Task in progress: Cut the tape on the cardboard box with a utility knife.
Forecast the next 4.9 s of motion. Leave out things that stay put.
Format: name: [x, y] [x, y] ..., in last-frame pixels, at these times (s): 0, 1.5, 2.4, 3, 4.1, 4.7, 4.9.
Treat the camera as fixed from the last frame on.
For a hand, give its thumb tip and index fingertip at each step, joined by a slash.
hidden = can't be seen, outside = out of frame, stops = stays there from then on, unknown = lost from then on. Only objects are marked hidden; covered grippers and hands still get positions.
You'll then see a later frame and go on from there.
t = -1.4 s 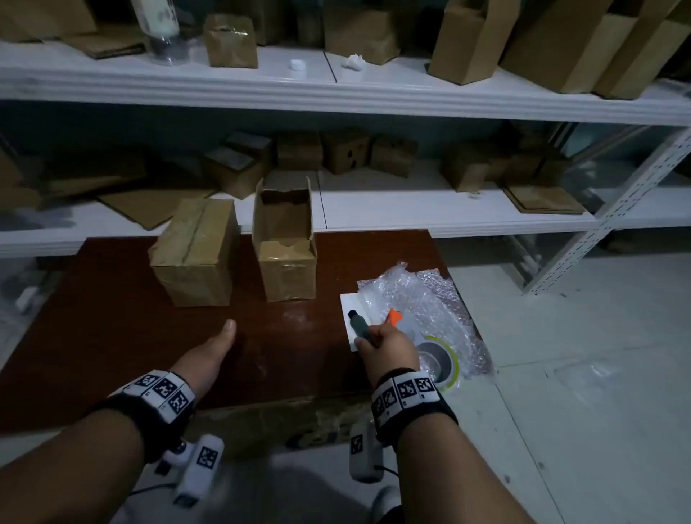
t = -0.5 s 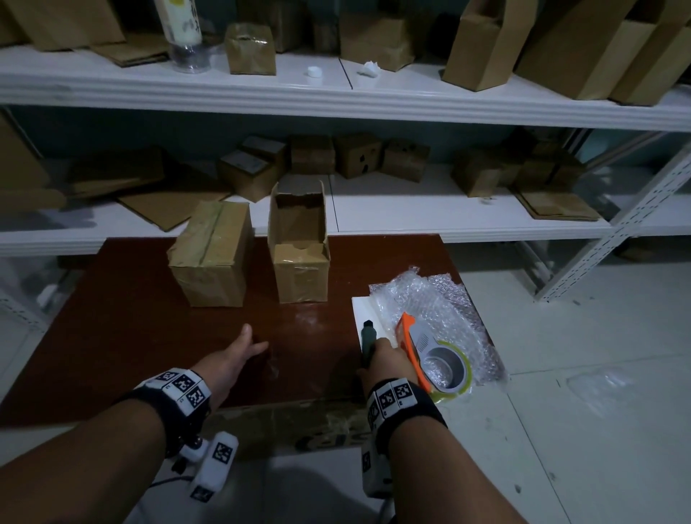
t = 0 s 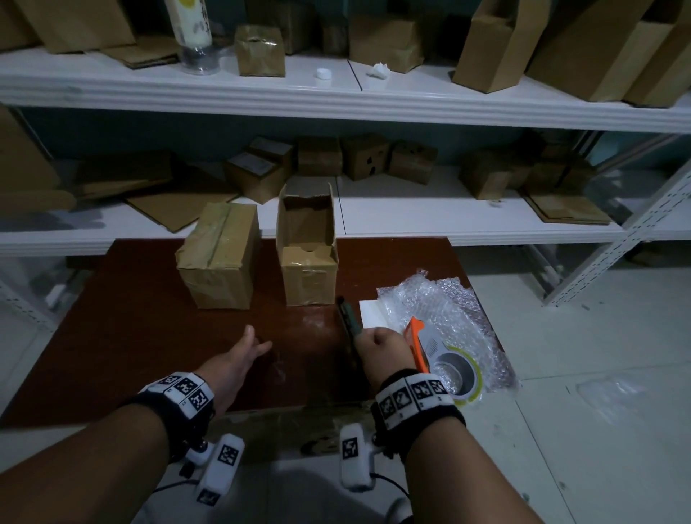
green and black utility knife: [351, 325] [292, 294] [315, 299] [316, 300] [314, 301] [310, 314] [276, 290]
taped cardboard box: [219, 255] [215, 247] [238, 303] [251, 319] [258, 325] stops
left hand: [258, 354]/[281, 315] [204, 305]/[208, 263] [256, 320]/[255, 298] [219, 326]/[184, 292] [233, 327]/[198, 295] [230, 329]/[198, 295] [211, 306]/[203, 289]
right hand: [357, 341]/[352, 346] [291, 299]/[281, 330] [313, 310]/[301, 316] [317, 313]/[304, 332] [319, 311]/[304, 332] [304, 322]/[300, 335] [276, 298]/[276, 302]

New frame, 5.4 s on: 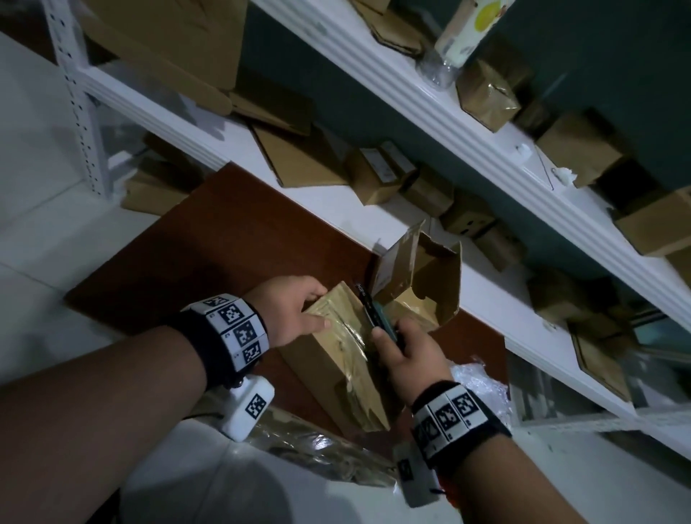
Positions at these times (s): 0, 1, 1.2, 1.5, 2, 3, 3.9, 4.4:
green and black utility knife: [382, 322] [361, 320] [359, 319] [358, 314] [364, 325] [389, 347] [405, 367] [419, 381]
left hand: [329, 326]/[325, 295] [326, 321]/[306, 304] [327, 321]/[306, 305] [326, 319]/[305, 299] [327, 321]/[305, 301] [341, 332]/[334, 270] stops
right hand: [376, 326]/[382, 336] [358, 325]/[372, 333] [357, 326]/[370, 338] [354, 318]/[369, 327] [361, 331]/[377, 343] [386, 350]/[401, 355] [405, 368]/[430, 380] [418, 382]/[447, 396]

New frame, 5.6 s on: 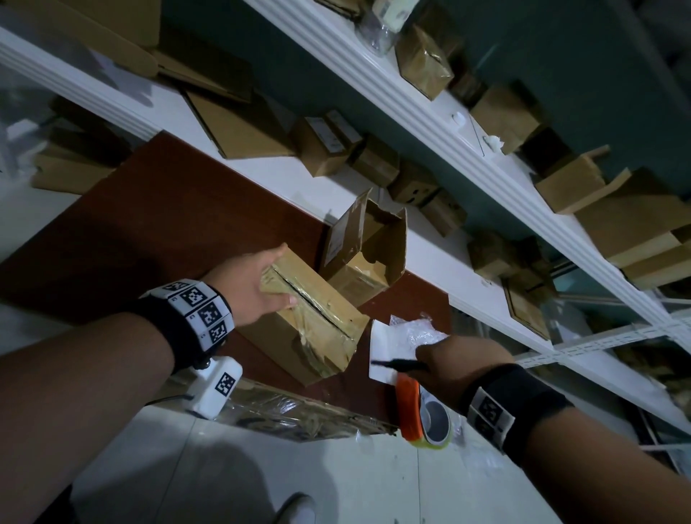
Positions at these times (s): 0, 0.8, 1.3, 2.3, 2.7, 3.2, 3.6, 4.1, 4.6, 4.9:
green and black utility knife: [408, 366] [387, 334] [355, 363] [368, 346] [360, 339] [354, 362] [362, 356] [358, 355] [362, 353] [357, 347]
taped cardboard box: [302, 317] [293, 303] [300, 298] [300, 304] [297, 302] [302, 301] [303, 304] [295, 317] stops
left hand: [298, 296]/[286, 238] [298, 275]/[292, 261] [317, 347]/[312, 292] [297, 303]/[303, 306] [297, 304]/[302, 307] [296, 305]/[320, 294] [309, 292]/[311, 275] [317, 307]/[318, 279] [310, 297]/[312, 282] [312, 296]/[309, 285]
right hand: [402, 361]/[425, 360] [383, 320]/[377, 333] [364, 340]/[344, 361] [351, 343]/[351, 349] [357, 340]/[351, 330] [343, 361]/[356, 381] [350, 355]/[366, 373] [350, 356]/[356, 347] [355, 354]/[362, 352] [347, 347]/[359, 349]

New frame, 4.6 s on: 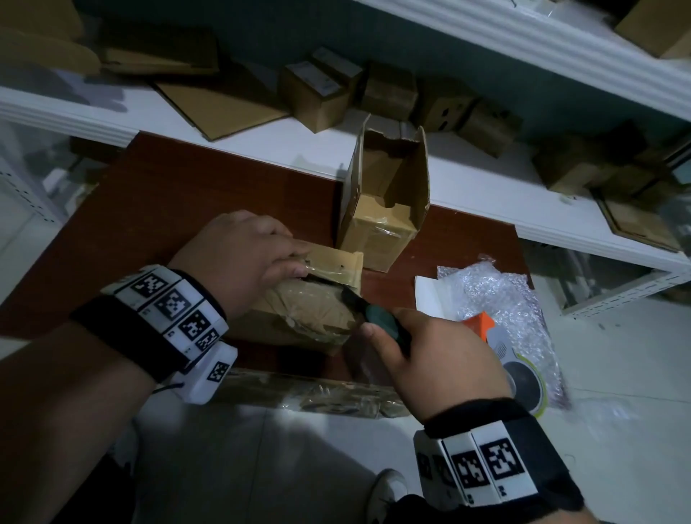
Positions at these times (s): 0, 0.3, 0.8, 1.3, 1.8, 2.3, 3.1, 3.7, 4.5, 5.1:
green and black utility knife: [381, 320] [370, 315] [375, 309] [383, 311] [387, 310] [383, 310] [415, 310] [389, 309] [394, 321] [385, 320]
left hand: [301, 264]/[307, 246] [301, 263]/[304, 251] [304, 265]/[307, 250] [309, 270]/[313, 253] [306, 266]/[313, 253] [308, 266]/[312, 256] [307, 261]/[311, 254] [311, 259]/[314, 258] [347, 331]/[319, 308] [354, 348]/[328, 303]
right hand: [366, 324]/[385, 319] [354, 317]/[376, 316] [361, 315]/[381, 309] [370, 317]/[387, 303] [375, 320]/[393, 303] [371, 318]/[386, 309] [403, 320]/[421, 314] [378, 319]/[390, 298] [402, 304]/[403, 339] [389, 311]/[405, 348]

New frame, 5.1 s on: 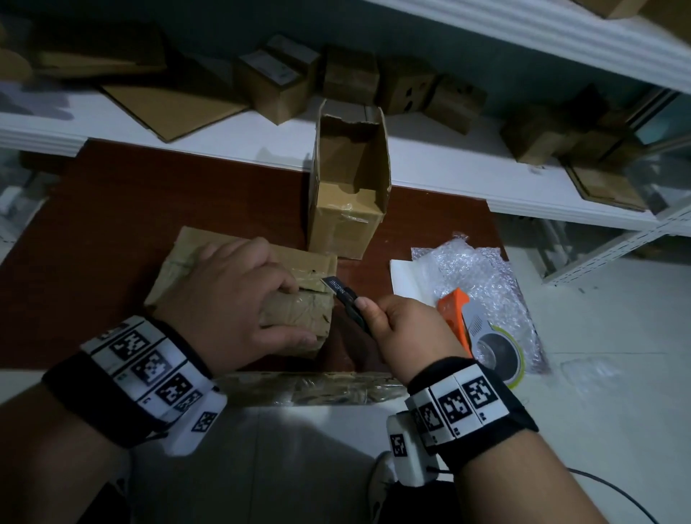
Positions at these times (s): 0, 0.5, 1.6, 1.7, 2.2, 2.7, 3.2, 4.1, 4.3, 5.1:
green and black utility knife: [355, 307] [367, 293] [370, 314] [375, 311] [369, 312] [373, 309] [371, 305] [367, 270] [362, 281] [393, 279]
left hand: [319, 339]/[295, 296] [313, 316]/[281, 286] [308, 316]/[292, 302] [308, 320]/[291, 305] [310, 327]/[290, 306] [306, 323]/[293, 297] [308, 322]/[295, 301] [275, 257]/[277, 242] [272, 244]/[273, 254] [271, 278]/[271, 267]
right hand: [357, 298]/[377, 333] [372, 281]/[391, 327] [391, 247]/[326, 271] [391, 244]/[333, 278] [382, 248]/[328, 282] [375, 253]/[319, 275] [374, 244]/[311, 272] [371, 275]/[360, 254] [369, 292]/[364, 261] [399, 277]/[398, 303]

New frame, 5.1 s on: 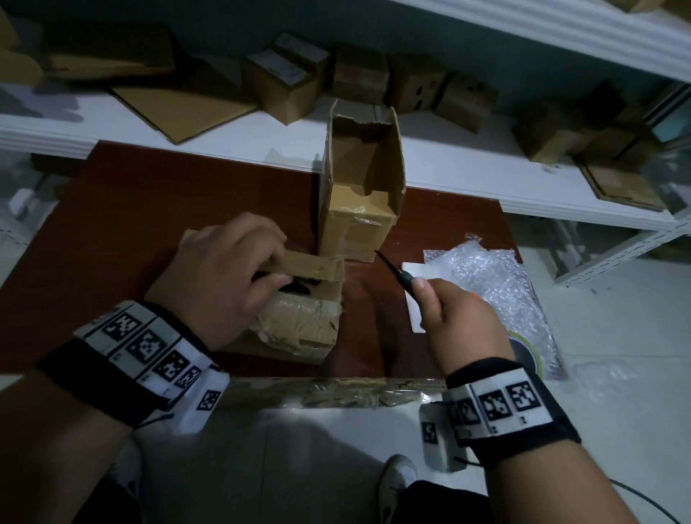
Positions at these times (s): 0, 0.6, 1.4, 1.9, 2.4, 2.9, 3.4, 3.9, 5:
green and black utility knife: [408, 284] [379, 301] [407, 299] [380, 282] [348, 297] [338, 302] [352, 298] [344, 295] [348, 309]
taped cardboard box: [270, 300] [259, 296] [262, 291] [261, 276] [229, 285] [240, 303] [242, 314] [240, 315] [221, 312]
left hand: [285, 284]/[284, 273] [316, 356]/[302, 302] [319, 344]/[307, 287] [228, 275]/[247, 256] [214, 292]/[209, 291] [248, 281]/[251, 268] [255, 295]/[274, 282] [268, 309]/[282, 274] [279, 358]/[275, 293]
right hand: [415, 282]/[413, 309] [385, 290]/[410, 333] [400, 288]/[426, 340] [345, 283]/[344, 281] [308, 298]/[323, 300] [265, 351]/[320, 301] [283, 342]/[322, 297] [294, 327]/[319, 298] [333, 289]/[325, 304]

